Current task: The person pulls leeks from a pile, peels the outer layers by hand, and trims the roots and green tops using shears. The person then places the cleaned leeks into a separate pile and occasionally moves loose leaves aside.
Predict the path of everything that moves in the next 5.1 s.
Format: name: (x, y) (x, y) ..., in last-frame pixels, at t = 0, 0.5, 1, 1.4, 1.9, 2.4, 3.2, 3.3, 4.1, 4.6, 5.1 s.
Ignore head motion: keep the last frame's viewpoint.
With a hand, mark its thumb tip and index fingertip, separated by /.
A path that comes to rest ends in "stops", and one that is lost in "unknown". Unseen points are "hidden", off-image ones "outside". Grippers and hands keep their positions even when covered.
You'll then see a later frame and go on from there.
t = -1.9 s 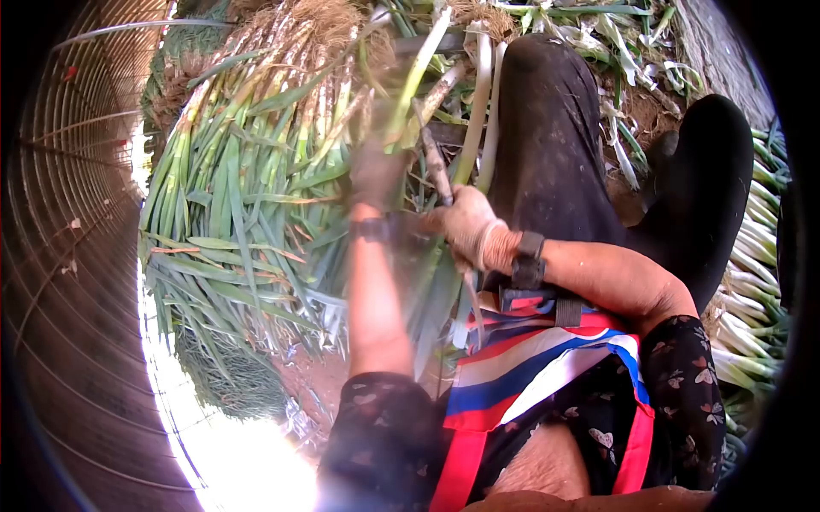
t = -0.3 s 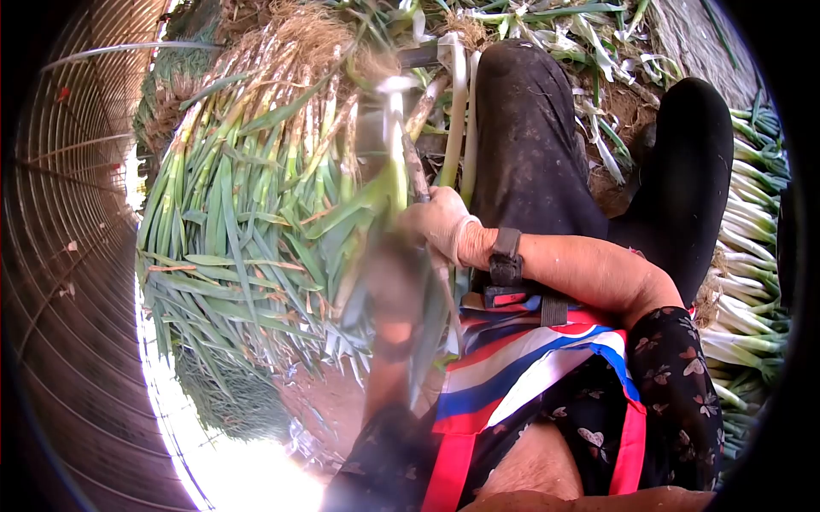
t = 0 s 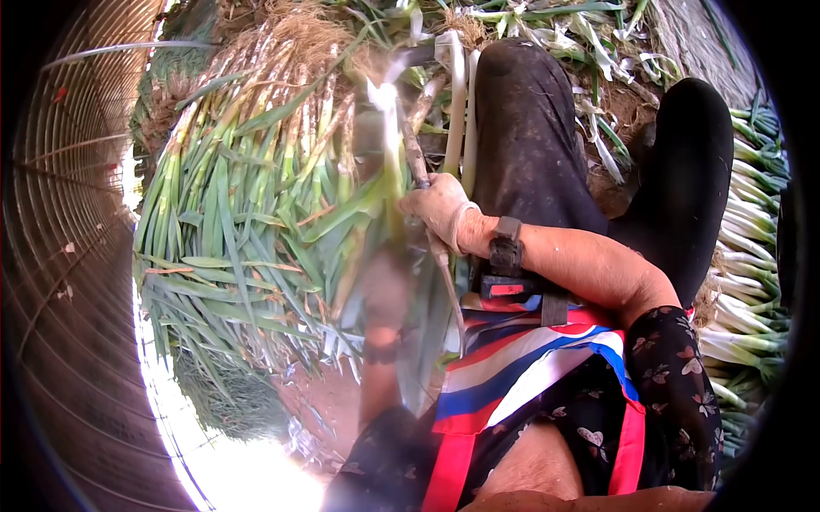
metal trimming tool with hose: (416, 166) (415, 181) (414, 209) (420, 197) (432, 163) (399, 181) (410, 192) (410, 192) (398, 149) (404, 151) (407, 156)
leek: (393, 177) (388, 180) (370, 198) (415, 147) (448, 134) stops
thick leek: (418, 115) (418, 115) (418, 115) (402, 135) (390, 150) (346, 168) (369, 126) (368, 126) (374, 120) (369, 130) (369, 130)
left hand: (414, 257)/(408, 253) (398, 256)/(414, 247) (381, 252)/(400, 250) (421, 255)/(420, 241) (389, 192)/(357, 178) (371, 220)/(345, 217) (380, 146)/(360, 156) (380, 148)/(361, 155) (383, 156)/(368, 156) (321, 194)/(296, 211) (333, 170)/(326, 167)
right hand: (399, 215)/(406, 207) (410, 237)/(416, 228) (401, 247)/(414, 240) (408, 243)/(422, 234) (409, 186)/(421, 199) (386, 221)/(394, 217) (404, 231)/(415, 229) (401, 229)/(414, 225) (379, 172)/(392, 180) (390, 180)/(403, 190) (394, 192)/(409, 188)

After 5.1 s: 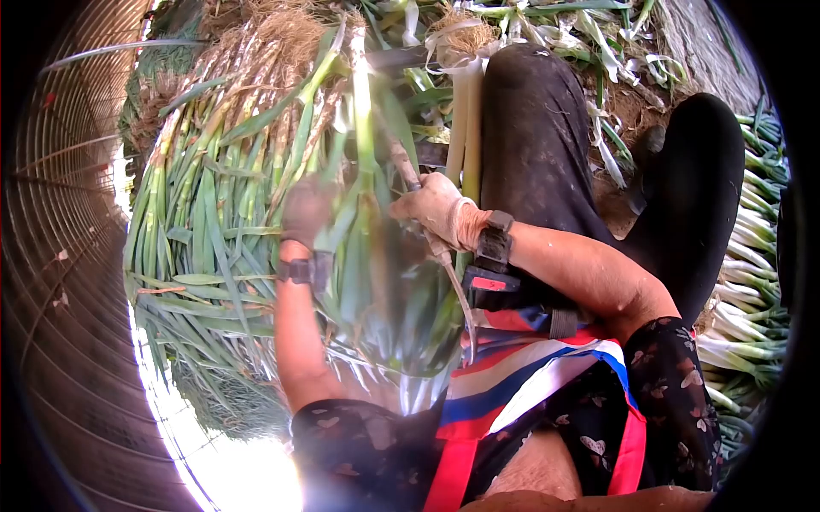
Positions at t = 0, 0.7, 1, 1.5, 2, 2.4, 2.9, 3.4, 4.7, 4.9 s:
metal trimming tool with hose: (407, 173) (407, 164) (404, 160) (395, 156) (389, 136) (381, 168) (409, 153) (409, 181) (374, 235) (375, 215)
thick leek: (364, 141) (366, 137) (370, 149) (370, 151) (371, 156) (317, 158) (373, 187) (366, 171) (414, 182) (414, 182)
left hand: (327, 184)/(319, 180) (382, 160)/(357, 159) (386, 195)/(372, 197) (385, 192)/(363, 173) (382, 193)/(370, 191) (339, 190)/(337, 181) (386, 232)/(371, 231) (422, 247)/(414, 235) (343, 220)/(331, 221) (346, 219)/(334, 217)
right hand: (394, 212)/(409, 207) (387, 191)/(404, 191) (388, 189)/(399, 186) (381, 186)/(390, 184) (373, 156)/(381, 163) (376, 211)/(387, 211) (394, 197)/(392, 192) (390, 215)/(404, 224) (375, 277)/(388, 268) (368, 257)/(385, 254)

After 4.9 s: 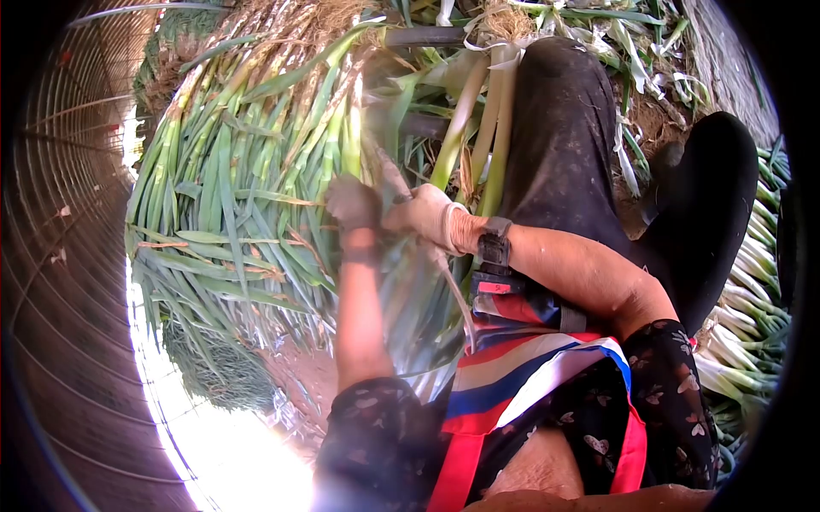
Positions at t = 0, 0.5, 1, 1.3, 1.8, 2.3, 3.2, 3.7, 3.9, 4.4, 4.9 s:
metal trimming tool with hose: (397, 183) (413, 170) (419, 205) (412, 189) (402, 154) (420, 174) (435, 158) (430, 159) (430, 160) (441, 157) (455, 140)
leek: (352, 151) (381, 158) (387, 184) (386, 180) (386, 166) (388, 163) (432, 108) stops
slender leek: hidden hidden hidden hidden hidden hidden (320, 142) (315, 151) (328, 178) (330, 59) (396, 67)
left hand: (362, 189)/(349, 185) (409, 204)/(396, 188) (408, 230)/(391, 214) (404, 232)/(386, 217) (398, 219)/(390, 209) (397, 220)/(401, 209) (327, 161)/(319, 151) (318, 178)/(305, 174) (328, 199)/(321, 190) (325, 90)/(363, 83) (397, 79)/(405, 74)
right hand: (385, 224)/(402, 224) (399, 208)/(412, 211) (402, 241)/(415, 244) (397, 223)/(404, 222) (386, 181)/(402, 190) (406, 218)/(415, 215) (416, 197)/(433, 202) (414, 201)/(428, 202) (411, 200)/(425, 200) (425, 189)/(434, 192) (430, 180)/(445, 179)

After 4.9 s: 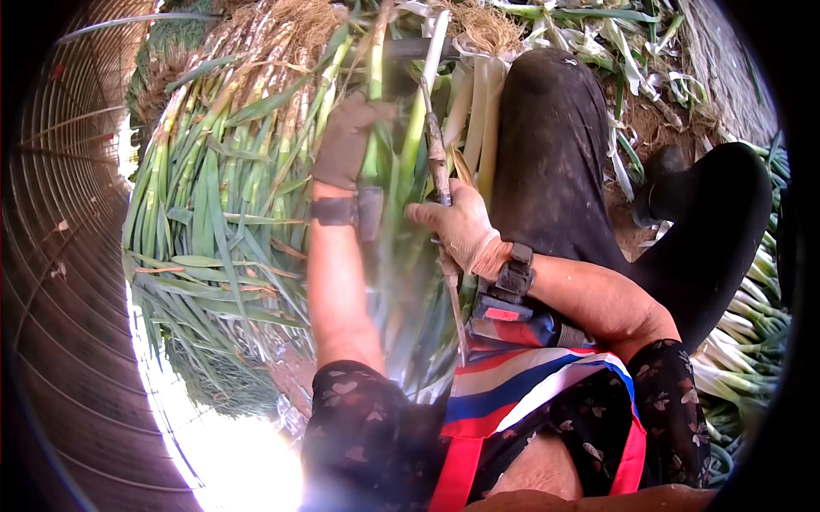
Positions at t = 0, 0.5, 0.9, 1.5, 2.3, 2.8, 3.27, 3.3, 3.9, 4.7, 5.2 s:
metal trimming tool with hose: (438, 166) (420, 184) (415, 184) (402, 188) (368, 205) (362, 212) (353, 193) (353, 193) (623, 111) (596, 46) hidden
slender leek: (375, 90) (384, 104) (383, 103) (371, 165) (360, 215) (347, 226) (345, 254) (344, 254) (442, 270) (509, 269) (459, 243)
left hand: (377, 103)/(386, 96) (388, 127)/(394, 114) (390, 126)/(383, 122) (380, 200)/(379, 196) (371, 255)/(376, 253) (352, 257)/(364, 259) (350, 272)/(360, 268) (350, 273)/(361, 269) (418, 344)/(435, 334) (479, 335)/(474, 333) (427, 333)/(436, 335)
right hand: (413, 210)/(429, 206) (401, 228)/(420, 223) (399, 227)/(412, 227) (388, 228)/(402, 224) (358, 240)/(377, 242) (356, 251)/(373, 248) (347, 226)/(366, 230) (348, 228)/(368, 233) (576, 163)/(575, 175) (541, 87)/(552, 64) (634, 18)/outside

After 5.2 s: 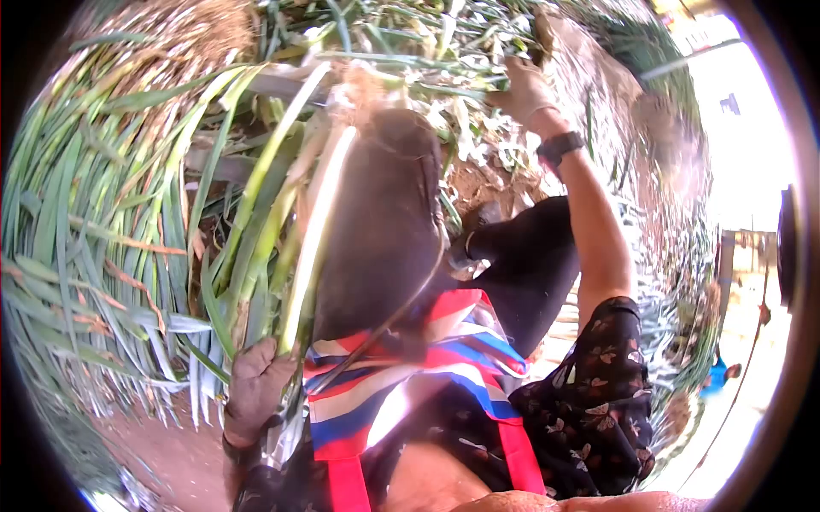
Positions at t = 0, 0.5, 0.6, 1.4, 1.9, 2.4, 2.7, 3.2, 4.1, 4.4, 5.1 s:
leek: (272, 147) (272, 147) (272, 147) (272, 147) (272, 147) (272, 147) (262, 159) (132, 185) hidden hidden hidden
slender leek: (307, 262) (569, 340) (625, 364) hidden hidden hidden hidden hidden hidden hidden hidden
bunch of peeled leeks: (288, 224) (288, 224) (288, 224) (288, 224) (288, 224) (303, 208) (300, 213) (279, 223) (300, 224) (305, 216) (316, 225)
left hand: (282, 353)/(290, 356) (442, 330)/(462, 289) (480, 278)/(497, 240) (269, 197)/(262, 191) (297, 217)/(297, 202) outside (268, 186)/(250, 182) (153, 213)/(159, 212) (281, 238)/(297, 230) (287, 239)/(304, 231) (292, 267)/(313, 241)
right hand: (489, 95)/(504, 64) (519, 344)/(527, 340) (600, 358)/(603, 359) (579, 341)/(584, 337) (368, 206)/(356, 192) (350, 174)/(341, 163) (351, 171)/(337, 167) (338, 168)/(323, 173) (366, 187)/(357, 179) (361, 191)/(350, 175) (363, 195)/(347, 180)

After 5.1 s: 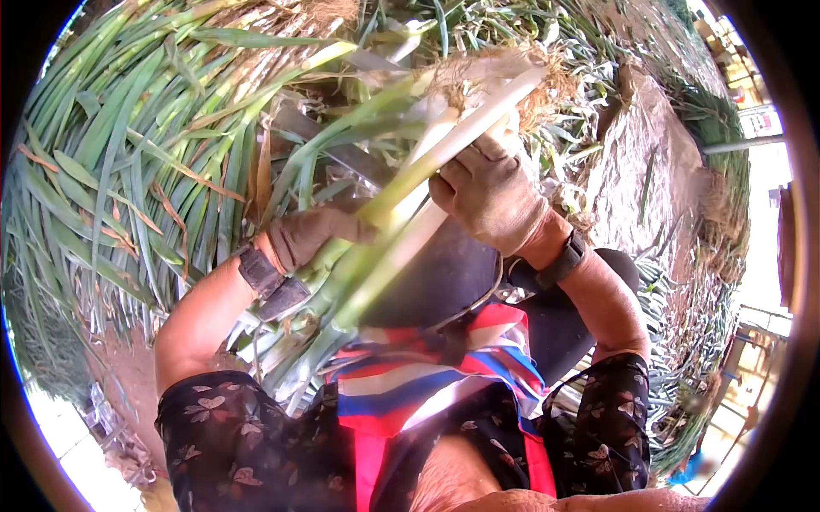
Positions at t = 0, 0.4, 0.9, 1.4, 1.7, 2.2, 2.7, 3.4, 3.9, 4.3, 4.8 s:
bunch of peeled leeks: (404, 211) (454, 231) (465, 232) (459, 220) (463, 225) (456, 214) (452, 201) (465, 246) (464, 253) (460, 232) (462, 231)
peeled leek leaf: hidden (387, 125) (387, 143) (365, 146) (368, 144) (385, 135) (377, 140) (365, 147) (505, 194) hidden hidden
left hand: (370, 244)/(390, 225) (477, 271)/(475, 211) (443, 278)/(417, 222) (436, 270)/(401, 211) (442, 273)/(411, 209) (439, 268)/(433, 201) (435, 242)/(416, 191) (425, 291)/(413, 241) (422, 303)/(407, 249) (428, 266)/(418, 220) (430, 269)/(417, 218)
right hand: (455, 197)/(444, 178) (517, 256)/(503, 236) (553, 163)/(558, 149) (593, 81)/(582, 59) (562, 183)/(529, 126) (552, 189)/(547, 138) (580, 61)/(585, 35) (495, 159)/(490, 135) (557, 37)/(558, 25) (530, 157)/(508, 128) (650, 53)/(647, 36)

